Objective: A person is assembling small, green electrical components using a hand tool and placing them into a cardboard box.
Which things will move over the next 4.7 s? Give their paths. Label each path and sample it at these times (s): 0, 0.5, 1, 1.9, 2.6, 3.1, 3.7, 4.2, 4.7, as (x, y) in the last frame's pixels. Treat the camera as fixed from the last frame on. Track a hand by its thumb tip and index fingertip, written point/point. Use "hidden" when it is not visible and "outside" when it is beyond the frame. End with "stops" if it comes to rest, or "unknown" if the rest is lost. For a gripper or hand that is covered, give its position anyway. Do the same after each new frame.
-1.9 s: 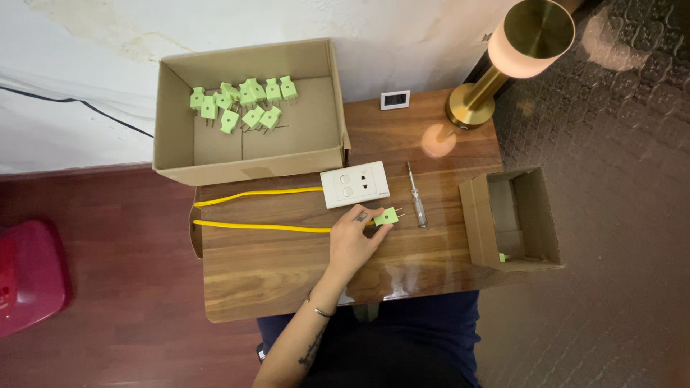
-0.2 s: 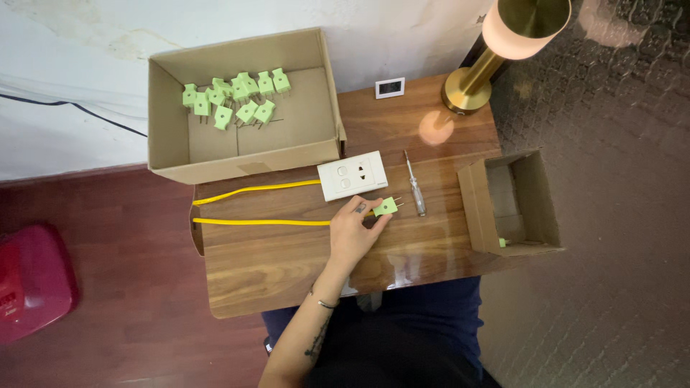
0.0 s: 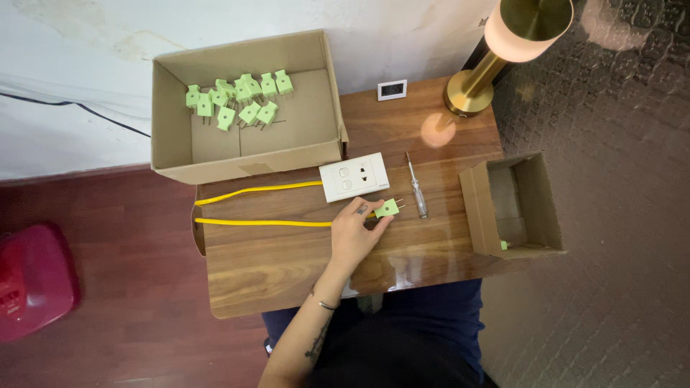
green plug body: (387, 209) (386, 208) (384, 211) (388, 224) stops
green plug cover: (387, 208) (386, 207) (384, 210) (387, 223) (386, 223) (387, 222) (396, 204) stops
left hand: (387, 216)/(381, 202) (387, 215)/(380, 201) (385, 220)/(377, 204) (383, 235)/(380, 218) (373, 233)/(376, 214) (366, 232)/(367, 228) stops

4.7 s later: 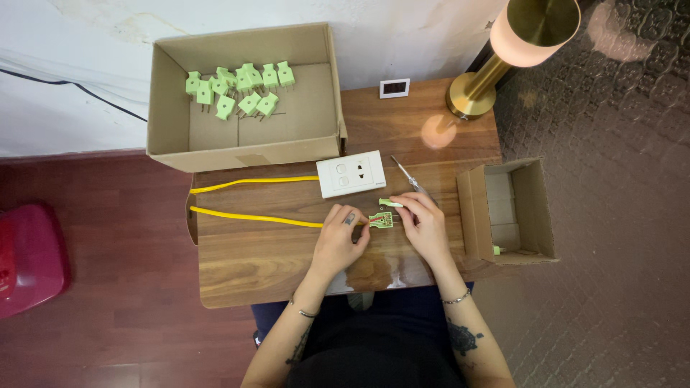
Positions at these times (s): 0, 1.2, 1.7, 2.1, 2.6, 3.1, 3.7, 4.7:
brass plug pin: hidden (394, 222) (395, 222) (395, 223) (396, 222) (395, 223) (394, 221) (397, 209)
right hand: (395, 205)/(388, 199) (405, 207)/(400, 203) (397, 215)/(396, 214) (395, 215)/(395, 215) (399, 210)/(400, 209) (398, 213)/(398, 210) (395, 226)/(396, 222) (403, 214)/(402, 213)

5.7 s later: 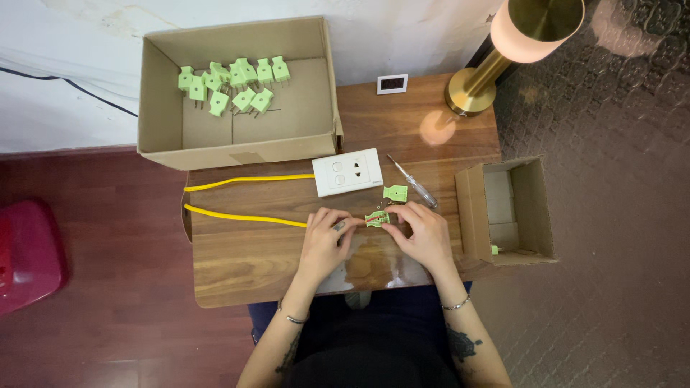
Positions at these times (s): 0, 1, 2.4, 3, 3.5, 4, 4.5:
left hand: (350, 226)/(358, 224) (343, 203)/(350, 203) (373, 228)/(371, 212) stops
right hand: (381, 224)/(383, 211) (382, 225)/(384, 212) (390, 217)/(389, 210) (392, 212)/(394, 211) (396, 212)/(395, 211) (389, 222)/(388, 221) (391, 218)/(390, 216)

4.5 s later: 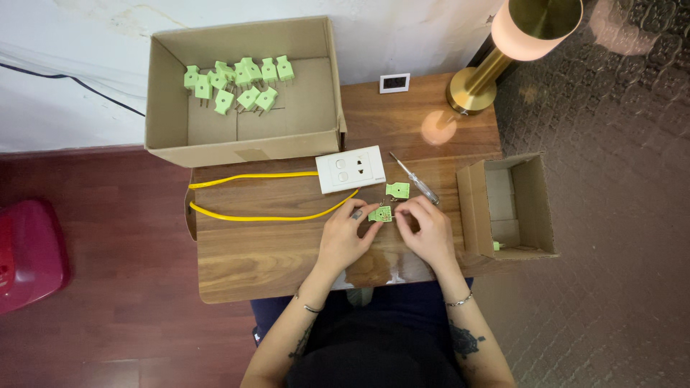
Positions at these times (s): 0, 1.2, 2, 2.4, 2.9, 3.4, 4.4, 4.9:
right hand: (394, 213)/(393, 211) (399, 205)/(396, 202) (396, 208)/(396, 208) (393, 210)/(394, 210) (388, 216)/(388, 210) (389, 215)/(387, 208) (404, 198)/(399, 185) (399, 198)/(398, 185)

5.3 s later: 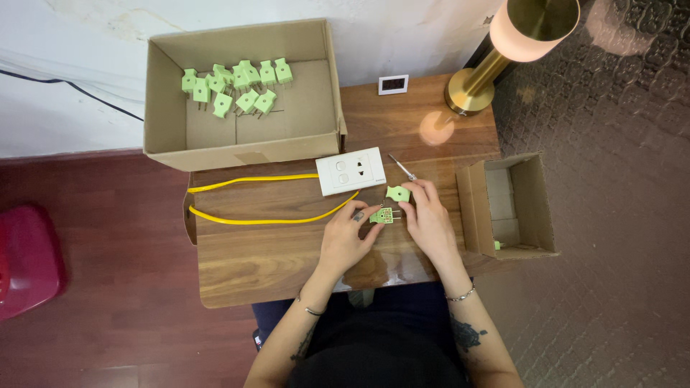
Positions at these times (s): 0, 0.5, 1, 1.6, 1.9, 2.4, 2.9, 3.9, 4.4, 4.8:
green plug cover: (398, 194) (395, 206) (382, 215) stops
left hand: (378, 225)/(377, 209) (368, 226)/(375, 204) (367, 227)/(375, 205) (368, 226)/(374, 209) (371, 225)/(375, 210) (374, 222)/(372, 215) (373, 227)/(372, 221) (361, 218)/(367, 208) (365, 214)/(366, 211) (366, 215)/(368, 209)
right hand: (398, 203)/(400, 186) (394, 215)/(395, 197) (385, 223)/(383, 206) (383, 223)/(381, 208) (384, 225)/(381, 210) (385, 224)/(383, 211) (387, 224)/(387, 218) (389, 222)/(391, 221) stops

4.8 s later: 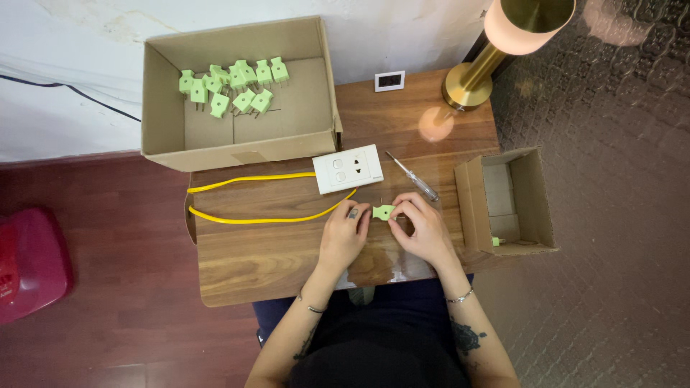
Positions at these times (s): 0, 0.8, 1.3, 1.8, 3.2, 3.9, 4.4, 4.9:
green plug body: (383, 212) (381, 211) (384, 211) (384, 211) (385, 212) (382, 213) (373, 198) (373, 198)
green plug cover: (383, 212) (381, 211) (384, 211) (384, 211) (385, 212) (382, 213) (373, 197) (373, 198)
left hand: (363, 212)/(365, 206) (361, 213)/(363, 209) (374, 217)/(377, 213) (375, 218)/(377, 212) (373, 219)/(378, 210) (375, 223)/(378, 209) (372, 206)/(370, 198) (372, 207)/(369, 197)
right hand: (388, 221)/(391, 217) (389, 221)/(389, 216) (387, 219)/(388, 215) (387, 219)/(388, 214) (386, 221)/(385, 208) (390, 215)/(390, 198) (386, 202)/(382, 200) (384, 200)/(383, 198)

